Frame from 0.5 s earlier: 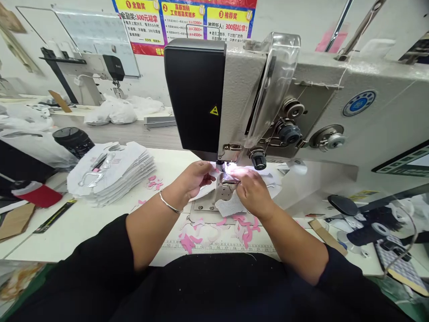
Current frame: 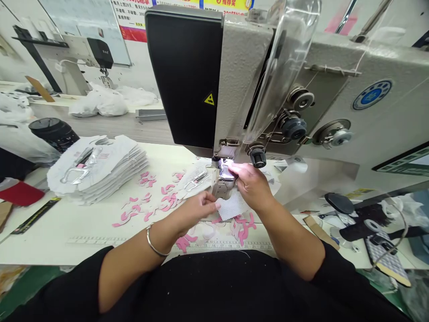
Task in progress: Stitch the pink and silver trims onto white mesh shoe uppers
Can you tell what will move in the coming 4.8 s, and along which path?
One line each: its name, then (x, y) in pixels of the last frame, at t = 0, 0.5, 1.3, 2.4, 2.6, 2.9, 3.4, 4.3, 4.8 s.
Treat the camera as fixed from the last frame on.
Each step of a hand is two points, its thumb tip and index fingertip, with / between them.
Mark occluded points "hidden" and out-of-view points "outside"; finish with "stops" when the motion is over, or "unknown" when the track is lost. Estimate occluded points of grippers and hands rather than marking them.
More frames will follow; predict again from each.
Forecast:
white mesh shoe upper: (231, 195) (227, 183) (242, 181) stops
left hand: (221, 201)/(216, 200) (223, 181)/(215, 185) (209, 185)/(205, 188) (213, 224)/(211, 226) (214, 220)/(211, 223) (216, 218)/(214, 217) (217, 205)/(213, 208) (215, 211)/(216, 211) (211, 222)/(212, 221)
right hand: (238, 175)/(227, 167) (247, 176)/(235, 169) (244, 216)/(233, 213) (221, 218)/(222, 219) (220, 219)/(220, 219) (215, 222)/(220, 225) (215, 210)/(220, 214) (232, 212)/(230, 213) (239, 214)/(237, 210)

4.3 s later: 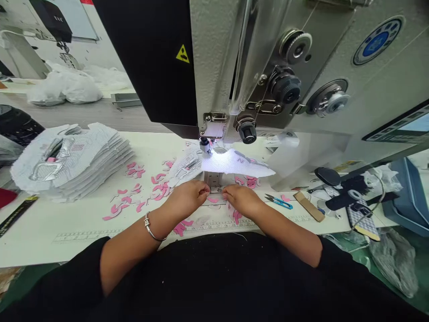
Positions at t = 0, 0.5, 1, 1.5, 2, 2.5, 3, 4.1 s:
white mesh shoe upper: (234, 164) (234, 164) (234, 164) (234, 164) (217, 164) (219, 168) (217, 166) (214, 166)
curved pink trim piece: hidden hidden hidden (213, 202) (202, 161) (207, 166) (210, 164) (211, 162)
left hand: (208, 195)/(209, 195) (205, 207)/(206, 206) (207, 203)/(207, 201) (218, 208)/(211, 207) (204, 156)/(198, 162) (209, 162)/(202, 167) stops
right hand: (225, 195)/(223, 197) (232, 197)/(230, 193) (233, 198)/(230, 197) (215, 201)/(218, 203) (223, 175)/(215, 165) (221, 181)/(218, 172) (224, 178)/(214, 168) (224, 178)/(212, 168)

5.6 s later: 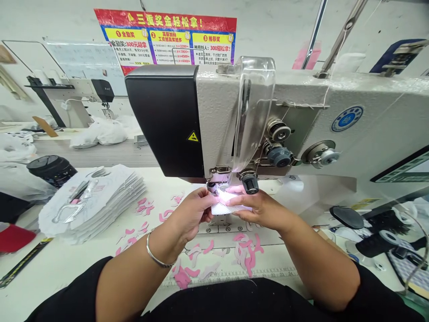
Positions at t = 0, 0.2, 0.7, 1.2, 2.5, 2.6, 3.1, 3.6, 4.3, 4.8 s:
white mesh shoe upper: (224, 202) (224, 202) (224, 201) (225, 202) (226, 201) (226, 201) (226, 197) (224, 195) (217, 216) (219, 207)
curved pink trim piece: (221, 194) (221, 195) (222, 195) (222, 194) (221, 193) (220, 193) (220, 191) (216, 191) (202, 188) (202, 208)
left hand: (221, 196)/(217, 198) (221, 197)/(217, 199) (222, 196)/(217, 200) (221, 198)/(216, 200) (218, 197)/(214, 199) (217, 196)/(213, 198) (217, 188)/(212, 194) (215, 192)/(212, 195) (199, 188)/(195, 193) (197, 217)/(191, 222)
right hand: (236, 213)/(226, 205) (237, 211)/(226, 204) (237, 211)/(227, 204) (236, 211)/(226, 203) (227, 215)/(220, 201) (226, 214)/(221, 199) (226, 208)/(222, 198) (240, 203)/(222, 194) (240, 226)/(229, 229) (234, 206)/(225, 197)

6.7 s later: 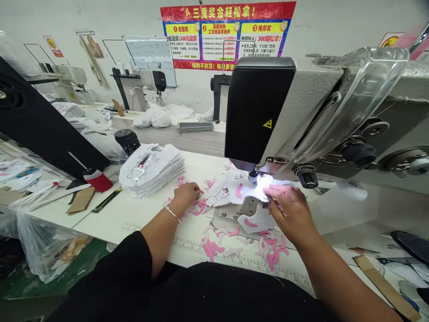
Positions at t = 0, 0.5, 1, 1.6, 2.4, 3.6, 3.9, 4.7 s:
white mesh shoe upper: (249, 194) (250, 193) (250, 192) (267, 192) (266, 192) (261, 202) stops
curved pink trim piece: hidden hidden hidden (256, 210) (252, 188) stops
left hand: (201, 191)/(198, 192) (185, 177)/(182, 175) unknown
right hand: (271, 198)/(264, 190) (271, 199)/(263, 190) (270, 198)/(263, 189) (256, 217)/(250, 219) (273, 200)/(266, 191) (270, 203)/(259, 197) (270, 203)/(260, 197) (270, 204)/(257, 195)

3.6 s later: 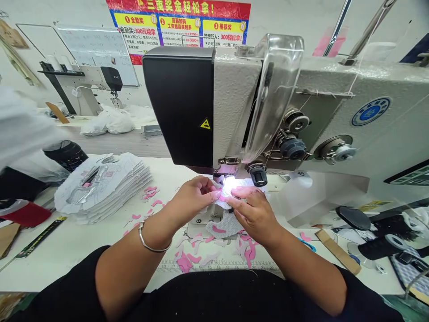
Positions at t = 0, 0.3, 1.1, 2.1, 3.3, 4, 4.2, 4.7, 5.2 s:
left hand: (222, 192)/(215, 194) (222, 192)/(215, 195) (222, 193)/(216, 195) (222, 191)/(215, 195) (221, 192)/(215, 195) (220, 192)/(216, 195) (220, 192)/(216, 195) (226, 189)/(221, 186) (227, 189)/(225, 185)
right hand: (238, 204)/(225, 201) (238, 204)/(226, 200) (238, 204)/(223, 198) (238, 204)/(223, 199) (239, 203)/(225, 199) (239, 204)/(225, 199) (238, 203)/(224, 199) (242, 195)/(226, 195) (242, 193)/(228, 193)

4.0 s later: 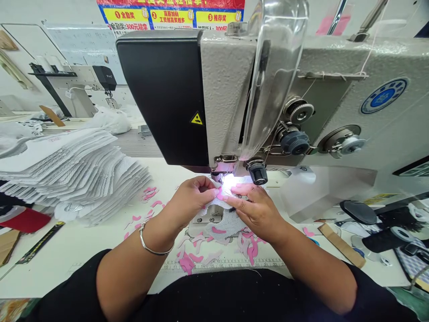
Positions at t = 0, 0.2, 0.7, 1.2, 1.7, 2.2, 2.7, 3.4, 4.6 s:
curved pink trim piece: (221, 195) (221, 195) (222, 190) (224, 188) (225, 188) (225, 188) (225, 187) (225, 186) (213, 184)
left hand: (219, 191)/(215, 194) (219, 191)/(215, 194) (225, 188)/(220, 185) (226, 188)/(224, 183) (227, 188)/(225, 184) (226, 189)/(222, 184) (225, 189)/(221, 183) (224, 189)/(220, 183) (210, 193)/(212, 187)
right hand: (239, 202)/(225, 198) (238, 202)/(224, 198) (242, 193)/(226, 194) (242, 191)/(227, 192) (241, 193)/(229, 192) (240, 193)/(229, 192) (241, 193)/(228, 190) (241, 192)/(230, 188) (237, 195)/(226, 188)

